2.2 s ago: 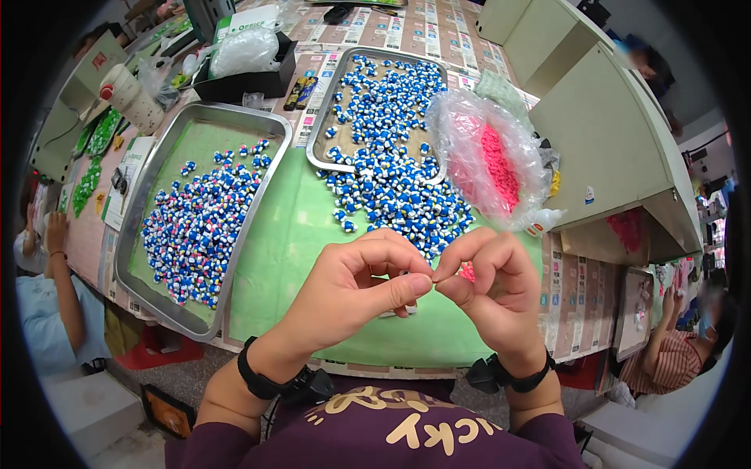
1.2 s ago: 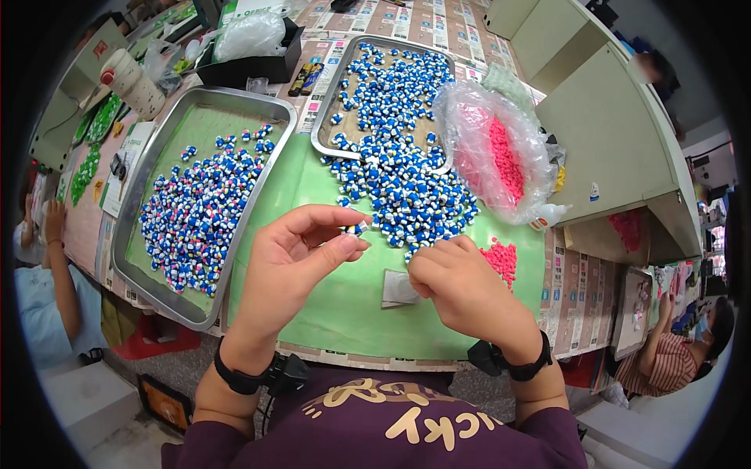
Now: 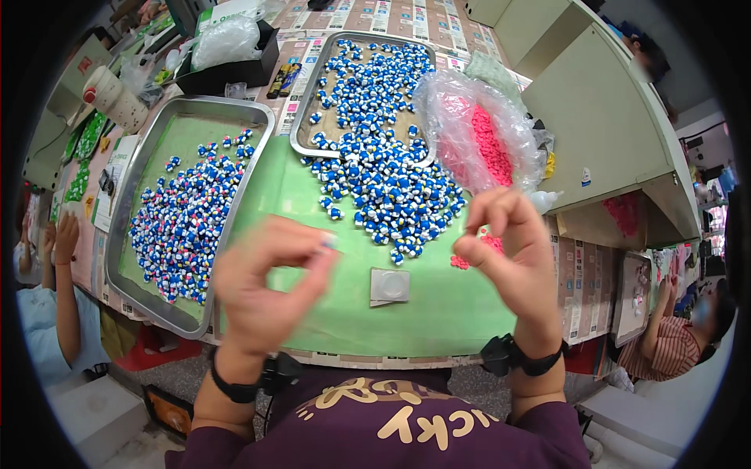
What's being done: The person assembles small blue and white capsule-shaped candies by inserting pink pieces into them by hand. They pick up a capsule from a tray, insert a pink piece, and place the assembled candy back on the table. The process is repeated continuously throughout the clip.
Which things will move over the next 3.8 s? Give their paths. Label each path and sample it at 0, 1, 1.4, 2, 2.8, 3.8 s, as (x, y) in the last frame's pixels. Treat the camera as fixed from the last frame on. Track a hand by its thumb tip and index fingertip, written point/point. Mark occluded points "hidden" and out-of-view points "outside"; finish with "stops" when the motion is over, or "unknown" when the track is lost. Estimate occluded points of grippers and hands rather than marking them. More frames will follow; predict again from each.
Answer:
small pink piece: hidden hidden hidden (412, 287) (406, 273) hidden
left hand: (321, 254)/(317, 243) (334, 223)/(340, 211) (402, 267)/(417, 260) (401, 286)/(410, 284) (348, 246)/(358, 220) (357, 254)/(348, 236)
right hand: (448, 245)/(484, 236) (456, 257)/(455, 259) (430, 273)/(437, 275) (426, 289)/(434, 291) (427, 274)/(426, 273) (431, 241)/(461, 236)

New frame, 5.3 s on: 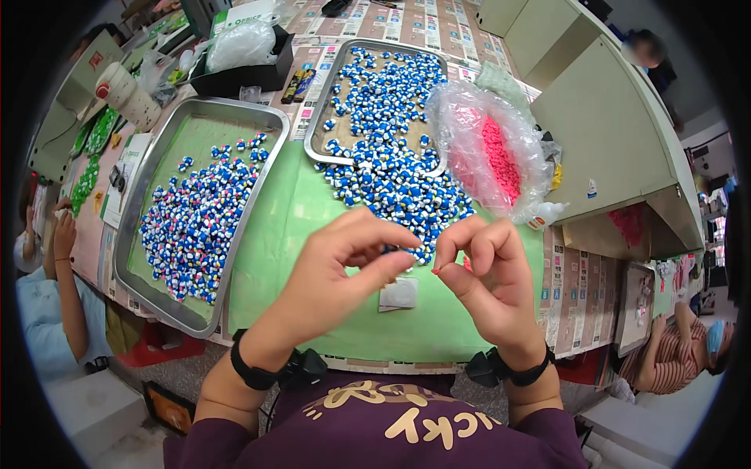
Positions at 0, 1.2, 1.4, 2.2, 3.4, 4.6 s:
blue and white capsule: hidden (345, 243) (373, 239) (402, 256) hidden hidden
small pink piece: (435, 271) (418, 273) (416, 273) hidden hidden hidden
left hand: (401, 258)/(405, 246) (349, 252)/(353, 226) (367, 252)/(370, 225) (395, 274)/(393, 257) (354, 212)/(351, 199) (416, 288)/(422, 292)
right hand: (442, 270)/(474, 265) (431, 283)/(425, 282) (429, 274)/(446, 271) (416, 256)/(457, 249) (465, 269)/(463, 269) (431, 298)/(450, 300)

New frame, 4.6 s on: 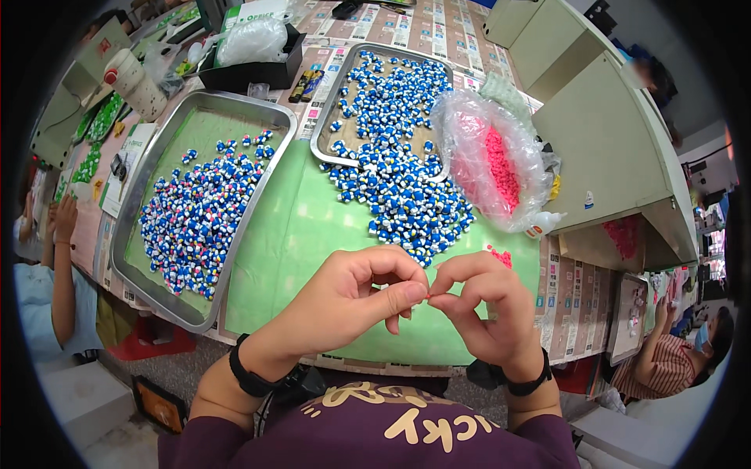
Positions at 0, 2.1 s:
left hand: (419, 288)/(424, 292) (247, 226)/(237, 219)
right hand: (433, 299)/(453, 300) (506, 235)/(524, 232)

